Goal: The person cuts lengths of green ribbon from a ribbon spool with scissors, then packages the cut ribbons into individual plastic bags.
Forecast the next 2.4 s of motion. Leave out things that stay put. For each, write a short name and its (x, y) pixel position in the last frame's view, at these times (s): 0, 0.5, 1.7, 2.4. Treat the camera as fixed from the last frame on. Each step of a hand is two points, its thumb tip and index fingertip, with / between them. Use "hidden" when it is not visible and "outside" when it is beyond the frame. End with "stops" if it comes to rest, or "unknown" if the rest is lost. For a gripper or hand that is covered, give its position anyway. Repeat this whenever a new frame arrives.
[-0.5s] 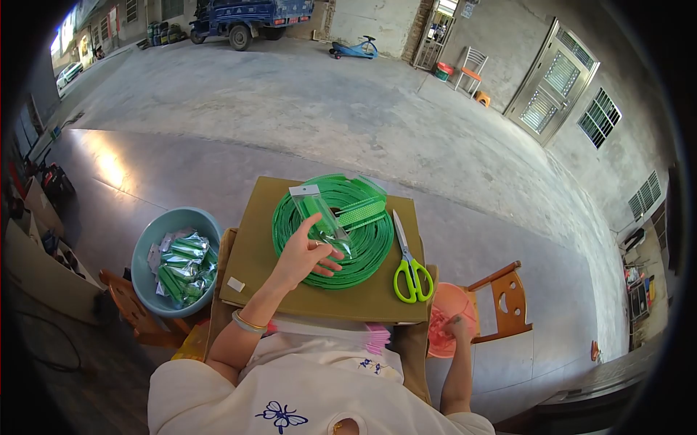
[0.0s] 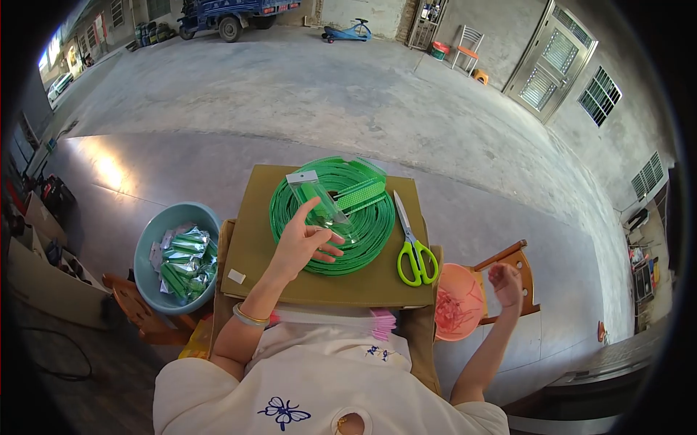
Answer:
thin red string: (479, 288) (477, 275) (465, 284) (461, 286)
right hand: (495, 267)/(487, 266) (480, 253)/(479, 253) (470, 277)/(470, 274) (472, 280)/(469, 276)

